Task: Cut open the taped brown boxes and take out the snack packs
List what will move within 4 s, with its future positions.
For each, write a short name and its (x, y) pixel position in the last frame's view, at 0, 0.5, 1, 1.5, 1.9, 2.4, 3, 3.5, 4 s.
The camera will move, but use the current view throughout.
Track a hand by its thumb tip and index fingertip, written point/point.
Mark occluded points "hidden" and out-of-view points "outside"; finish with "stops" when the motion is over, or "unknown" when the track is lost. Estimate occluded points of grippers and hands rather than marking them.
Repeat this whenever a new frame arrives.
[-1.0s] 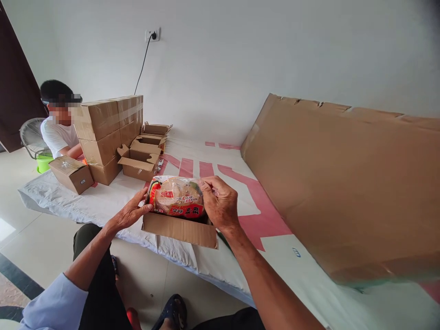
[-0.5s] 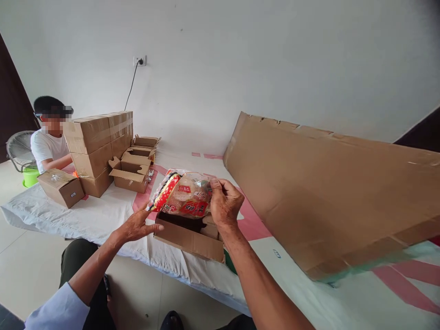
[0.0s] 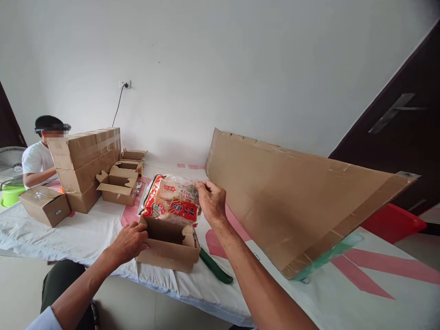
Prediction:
red and clear snack pack: (172, 200) (157, 211) (147, 206) (145, 209) (140, 197) (136, 194) stops
left hand: (146, 248)/(147, 247) (140, 216)/(143, 198) (135, 217)/(139, 210) (135, 220)/(137, 213) (136, 219)/(135, 208) (133, 210)/(131, 203) stops
right hand: (197, 182)/(198, 193) (157, 183)/(161, 190) (162, 201)/(160, 196) (155, 214)/(150, 208) (149, 209)/(148, 203) (143, 204)/(143, 197) stops

